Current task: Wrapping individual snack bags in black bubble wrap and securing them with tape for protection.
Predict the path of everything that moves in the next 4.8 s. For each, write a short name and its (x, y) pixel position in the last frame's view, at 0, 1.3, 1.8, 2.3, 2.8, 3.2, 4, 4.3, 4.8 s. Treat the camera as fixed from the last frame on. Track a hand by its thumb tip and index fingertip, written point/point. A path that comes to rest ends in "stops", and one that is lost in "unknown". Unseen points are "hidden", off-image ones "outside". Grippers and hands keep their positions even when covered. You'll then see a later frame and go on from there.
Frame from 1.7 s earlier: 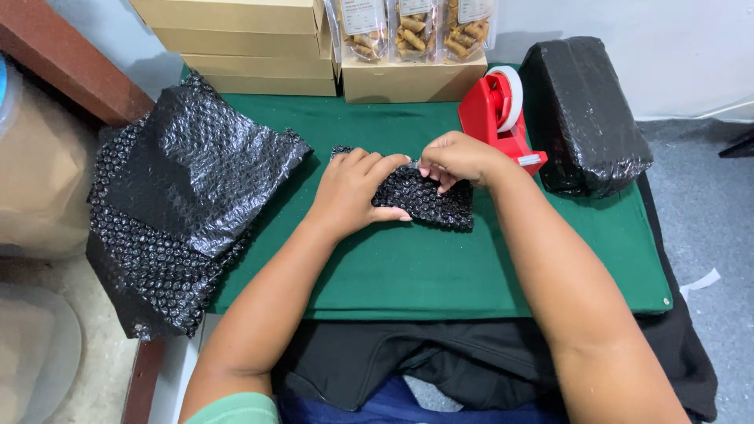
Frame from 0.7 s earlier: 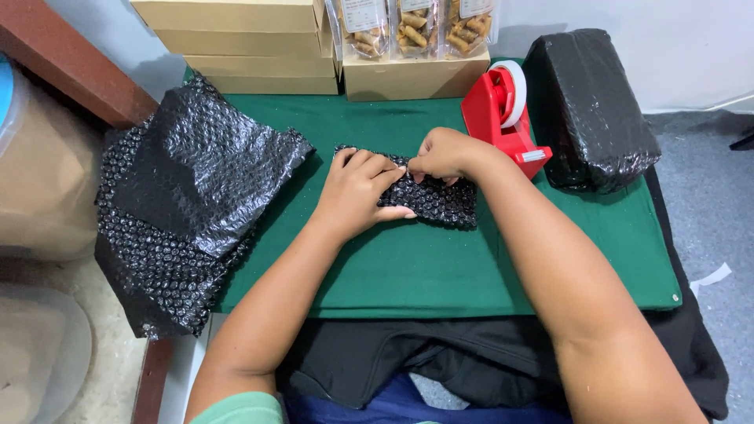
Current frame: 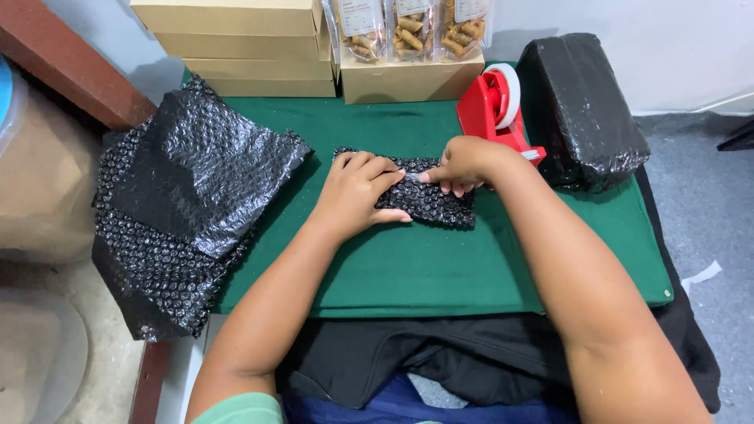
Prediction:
black bubble-wrapped snack bag: (405, 191) (409, 160) (411, 156) (403, 150) (402, 150) (403, 152) (404, 149) stops
strip of clear tape: (412, 177) (415, 159) stops
left hand: (408, 219)/(398, 179) (394, 191)/(404, 188) (401, 201)/(401, 192) (404, 206)/(396, 198) (411, 206)/(404, 182) (421, 207)/(417, 197) (395, 195)/(387, 197) (396, 183)/(382, 192) (391, 181)/(372, 152)
right hand: (424, 178)/(448, 193) (456, 184)/(437, 178) (448, 206)/(434, 197) (438, 196)/(442, 191) (440, 188)/(444, 188) (440, 206)/(447, 178) (441, 181)/(446, 192) (437, 180)/(444, 189) (439, 177)/(440, 174)

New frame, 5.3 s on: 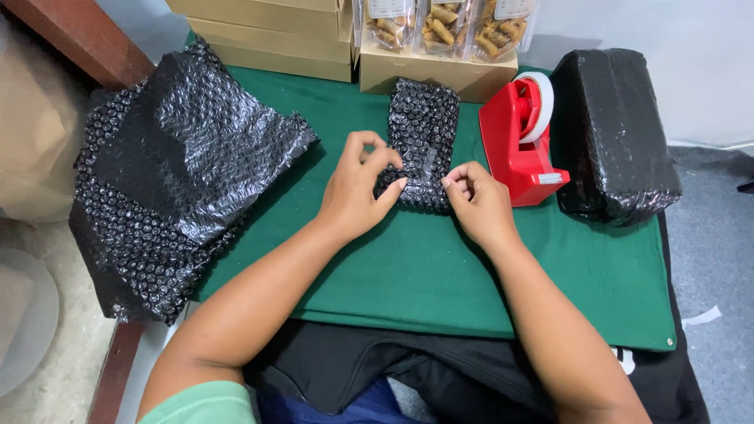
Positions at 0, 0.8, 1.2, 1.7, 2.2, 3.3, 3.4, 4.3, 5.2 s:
strip of clear tape: hidden hidden hidden hidden hidden (555, 191) (554, 194) (454, 201) (421, 173)
left hand: (398, 179)/(398, 166) (404, 200)/(405, 187) (404, 201)/(404, 187) (406, 197)/(411, 182) (403, 198)/(408, 182) (402, 199)/(407, 185) (402, 199)/(407, 185) (403, 198)/(408, 184) (402, 193)/(404, 178)
right hand: (451, 183)/(450, 182) (488, 169)/(487, 168) (448, 201)/(448, 191) (447, 200)/(447, 183) (564, 160)/(567, 154) (557, 196)/(556, 208) (560, 205)/(555, 213) (466, 203)/(460, 216) (438, 174)/(435, 188)

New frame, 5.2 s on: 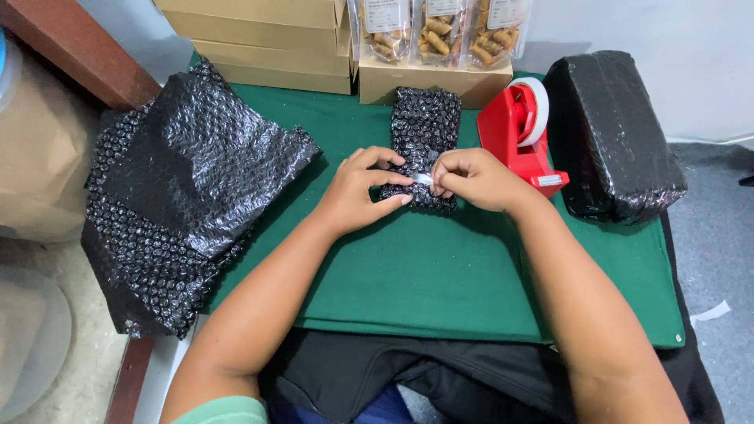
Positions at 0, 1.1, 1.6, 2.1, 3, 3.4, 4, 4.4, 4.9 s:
black bubble-wrapped snack bag: (424, 150) (427, 148) (428, 149) (428, 152) (425, 152) (425, 149) (427, 150) (447, 157) (443, 223)
left hand: (406, 200)/(407, 185) (406, 196)/(406, 174) (407, 195)/(408, 183) (407, 195)/(408, 186) (404, 194)/(405, 185) (403, 193)/(406, 183) (396, 178)/(388, 151) (393, 181)/(405, 151) (409, 196)/(416, 171)
right hand: (440, 180)/(438, 193) (430, 182)/(440, 193) (427, 183)/(436, 195) (435, 183)/(438, 192) (441, 176)/(461, 203) (457, 165)/(452, 191) (449, 170)/(454, 169) (474, 163)/(474, 176) (453, 207)/(441, 159)

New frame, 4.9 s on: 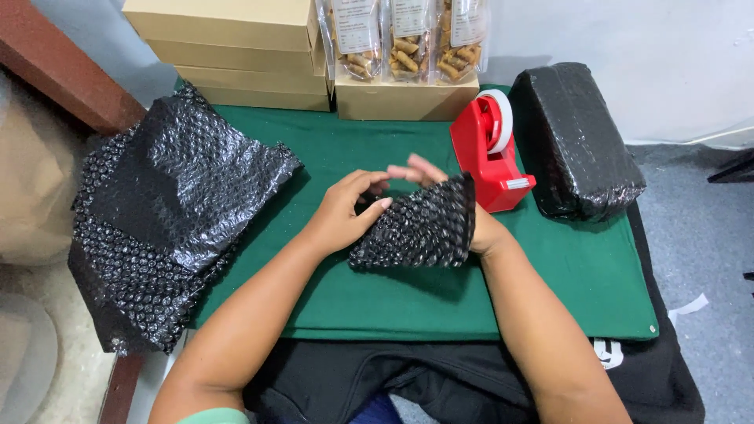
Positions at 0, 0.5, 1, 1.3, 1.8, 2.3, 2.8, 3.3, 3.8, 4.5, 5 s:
black bubble-wrapped snack bag: (418, 226) (411, 179) (395, 181) (395, 173) (392, 165) (391, 165) (391, 166) (392, 165) (391, 163) (394, 168) (396, 167)
strip of clear tape: hidden hidden (402, 150) (396, 141) (389, 138) (387, 137) (389, 138) (390, 136) (382, 135) (388, 132) (394, 132)
left hand: (386, 203)/(391, 179) (386, 201)/(380, 154) (370, 201)/(371, 199) (375, 206)/(378, 206) (383, 210)/(378, 199) (388, 206)/(380, 192) (377, 195)/(373, 205) (378, 196)/(373, 187) (388, 204)/(379, 185) (379, 198)/(379, 199) (380, 207)/(382, 211)
right hand: (425, 211)/(412, 167) (415, 197)/(432, 173) (420, 231)/(408, 203) (420, 217)/(415, 200) (422, 203)/(423, 190) (419, 205)/(428, 184) (424, 191)/(430, 197) (429, 185)/(434, 181) (405, 216)/(409, 178) (395, 225)/(398, 214) (390, 233)/(389, 220)

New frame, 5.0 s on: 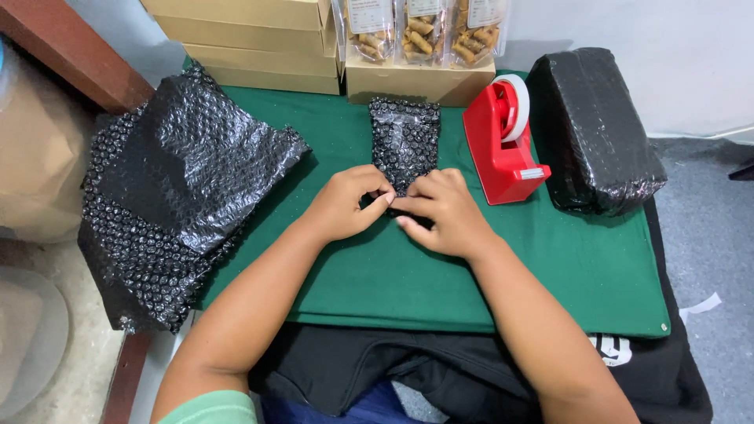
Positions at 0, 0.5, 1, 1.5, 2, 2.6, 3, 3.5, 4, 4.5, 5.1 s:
strip of clear tape: hidden hidden hidden hidden hidden hidden hidden (527, 146) (533, 147) (537, 190) (537, 204)
left hand: (387, 195)/(389, 199) (373, 218)/(388, 206) (387, 207)/(397, 189) (390, 189)/(387, 170) (391, 179)/(385, 166) (389, 170)/(373, 145) (383, 171)/(368, 143) stops
right hand: (397, 221)/(396, 209) (431, 229)/(425, 201) (439, 192)/(433, 188) (435, 177)/(444, 184) (437, 175)/(444, 180) (440, 172)/(451, 155) (450, 165)/(445, 157) (529, 159)/(525, 172) (536, 156)/(534, 156) (540, 204)/(534, 207) (537, 211)/(541, 217)

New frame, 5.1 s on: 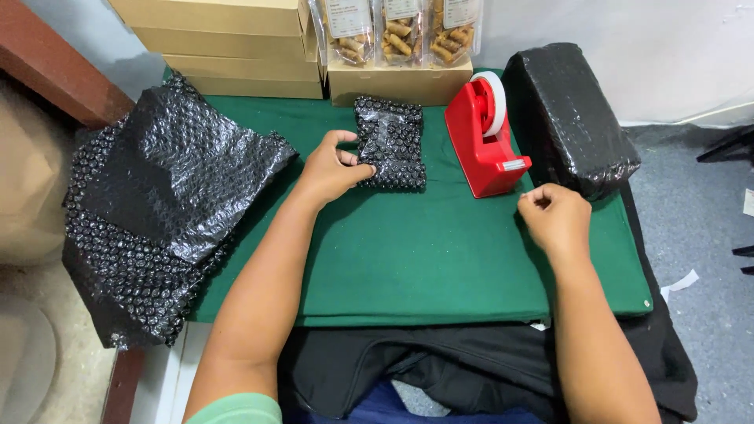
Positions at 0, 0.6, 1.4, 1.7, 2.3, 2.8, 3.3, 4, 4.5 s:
strip of clear tape: (521, 193) (403, 169) (388, 163) (387, 163) (385, 163) (379, 164) (382, 165) (383, 167) (395, 164)
right hand: (521, 200)/(525, 205) (416, 171)/(416, 174) (401, 162)/(405, 171) (400, 162)/(400, 171) (396, 161)/(402, 170) (386, 165)/(403, 170) (395, 162)/(405, 169) (391, 165)/(415, 169) (409, 153)/(421, 172)

